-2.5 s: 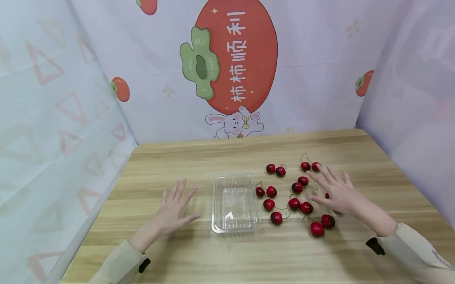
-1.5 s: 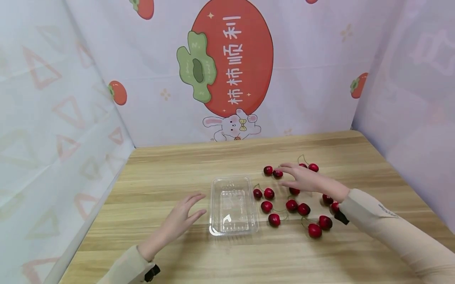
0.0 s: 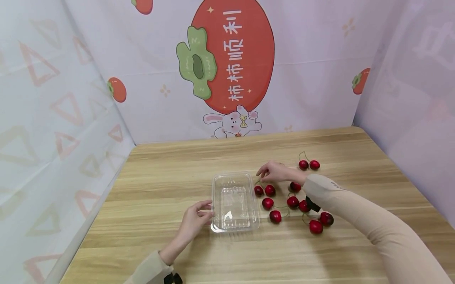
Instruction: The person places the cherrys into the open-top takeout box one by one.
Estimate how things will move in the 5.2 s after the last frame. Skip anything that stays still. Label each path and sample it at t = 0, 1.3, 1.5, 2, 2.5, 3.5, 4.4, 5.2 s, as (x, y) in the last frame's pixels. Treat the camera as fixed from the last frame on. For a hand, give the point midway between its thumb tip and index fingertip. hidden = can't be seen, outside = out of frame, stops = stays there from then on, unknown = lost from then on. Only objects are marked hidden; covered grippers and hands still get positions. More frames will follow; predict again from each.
pair of red cherries: (264, 191) (269, 189) (271, 188) (270, 184) (268, 179) (252, 182) (244, 188) (243, 190)
right hand: (260, 180) (260, 182) (259, 182) (262, 174) (261, 167) (252, 167) (248, 175) (249, 181)

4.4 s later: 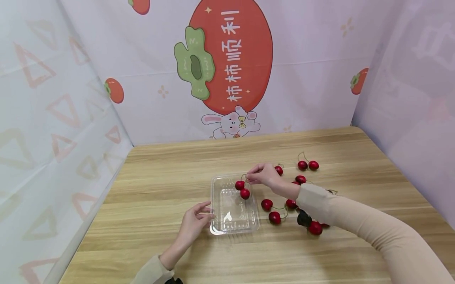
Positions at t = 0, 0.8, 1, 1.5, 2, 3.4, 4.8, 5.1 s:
right hand: (247, 177) (247, 182) (248, 182) (251, 176) (262, 165) (278, 164) (280, 160) (277, 158)

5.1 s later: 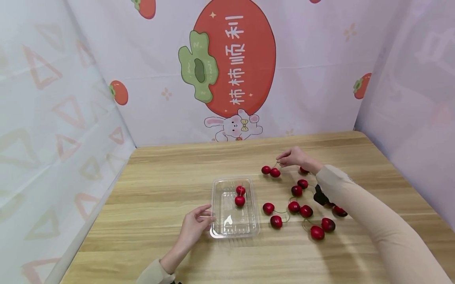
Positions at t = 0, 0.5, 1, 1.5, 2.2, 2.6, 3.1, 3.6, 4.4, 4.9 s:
pair of red cherries: (271, 171) (262, 166) (256, 167) (249, 172) (241, 179) (236, 183) (233, 186) (232, 189) (230, 191) (231, 195)
right hand: (279, 161) (274, 157) (268, 159) (261, 164) (253, 169) (247, 174) (242, 179) (240, 183) (236, 186) (236, 190)

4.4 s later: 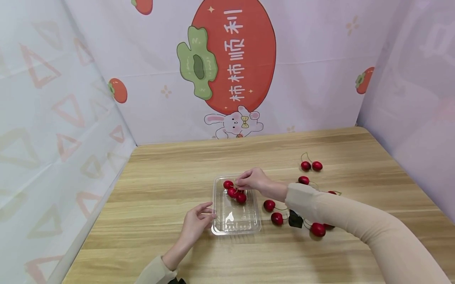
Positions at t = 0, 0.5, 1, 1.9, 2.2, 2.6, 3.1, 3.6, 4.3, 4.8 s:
right hand: (236, 183) (237, 188) (238, 188) (251, 171) (259, 166) (271, 161) (283, 155) (294, 149) (305, 148) (307, 152)

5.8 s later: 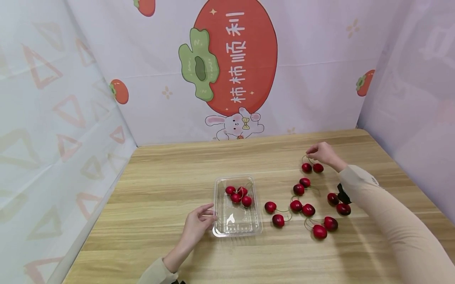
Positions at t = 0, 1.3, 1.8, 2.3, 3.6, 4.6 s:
pair of red cherries: (313, 168) (307, 165) (300, 164) (293, 165) (258, 174) (235, 184)
right hand: (309, 156) (309, 151) (305, 150) (299, 151) (267, 161) (243, 172)

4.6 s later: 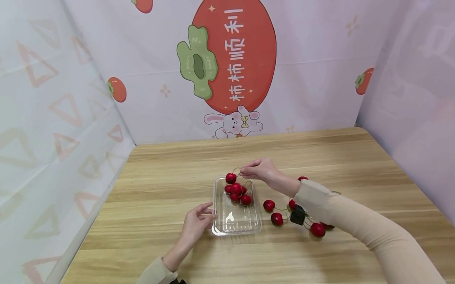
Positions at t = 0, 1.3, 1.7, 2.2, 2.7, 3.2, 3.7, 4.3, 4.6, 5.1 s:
pair of red cherries: (233, 183) (225, 190) (225, 191) stops
right hand: (242, 171) (233, 180) (232, 182) (233, 180) (240, 178) (252, 184) (270, 196) (284, 205) (286, 207) (286, 211)

